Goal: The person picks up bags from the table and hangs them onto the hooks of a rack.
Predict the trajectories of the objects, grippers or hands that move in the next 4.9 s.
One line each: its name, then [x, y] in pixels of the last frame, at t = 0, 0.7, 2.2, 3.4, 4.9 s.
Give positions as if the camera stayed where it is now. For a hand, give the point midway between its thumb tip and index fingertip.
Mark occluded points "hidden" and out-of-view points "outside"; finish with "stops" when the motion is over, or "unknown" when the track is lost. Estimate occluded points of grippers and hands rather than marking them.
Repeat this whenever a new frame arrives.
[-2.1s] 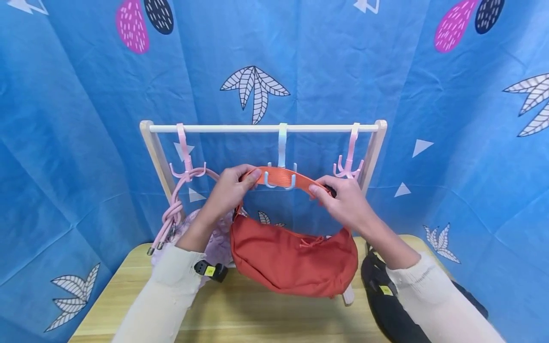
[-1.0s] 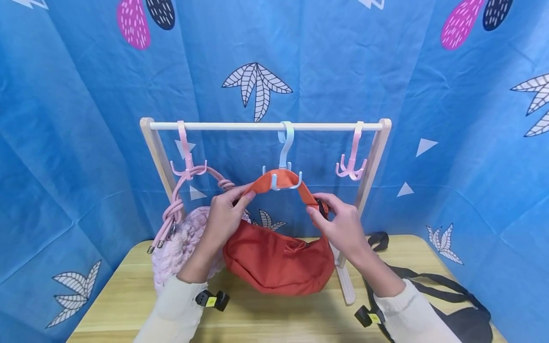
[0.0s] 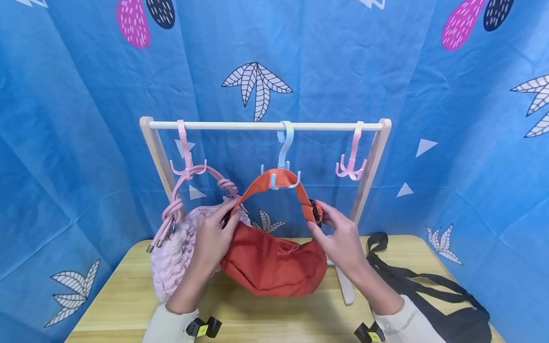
red-orange shoulder bag: [274, 258] [274, 259] [277, 250] [275, 245] [275, 245]
left hand: [235, 206] [229, 214] [252, 232] [306, 256] [347, 267]
right hand: [308, 213] [308, 220] [322, 246] [350, 262] [395, 271]

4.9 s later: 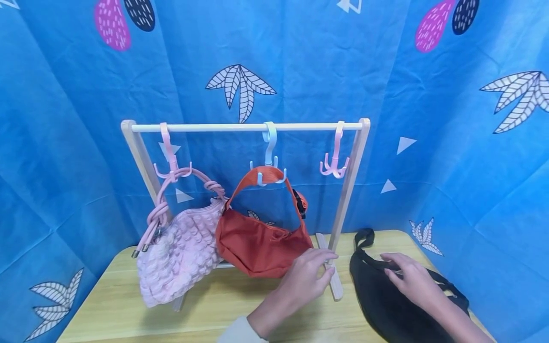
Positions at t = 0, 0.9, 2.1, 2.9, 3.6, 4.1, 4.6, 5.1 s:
black shoulder bag: [401, 305] [400, 306] [403, 306] [396, 312] [388, 320] [372, 322] [363, 324] [357, 325]
left hand: [334, 263] [346, 266] [364, 271] [370, 273] [382, 282] [384, 281] [386, 279] [376, 281]
right hand: [380, 265] [395, 274] [397, 273] [391, 275] [384, 283] [389, 281] [395, 284] [391, 271]

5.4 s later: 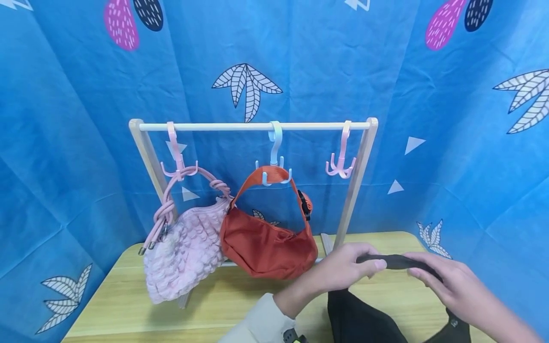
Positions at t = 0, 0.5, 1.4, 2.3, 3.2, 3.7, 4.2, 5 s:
black shoulder bag: [371, 324] [386, 316] [375, 279] [368, 261] [355, 244] [349, 239] [350, 245] [350, 252]
left hand: [382, 268] [378, 245] [355, 202] [341, 183] [327, 159] [323, 153] [325, 159] [326, 166]
right hand: [404, 266] [408, 248] [394, 205] [387, 178] [374, 158] [370, 156] [370, 163] [369, 175]

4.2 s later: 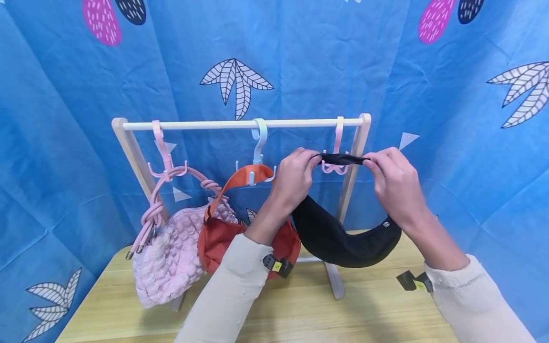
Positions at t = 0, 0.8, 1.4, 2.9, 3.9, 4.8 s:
black shoulder bag: [344, 245] [344, 252] [344, 248] [342, 262] [341, 261] [340, 258]
left hand: [318, 157] [319, 164] [322, 174] [323, 184] [323, 193] [323, 195]
right hand: [363, 160] [363, 173] [356, 168] [350, 185] [360, 194] [362, 199]

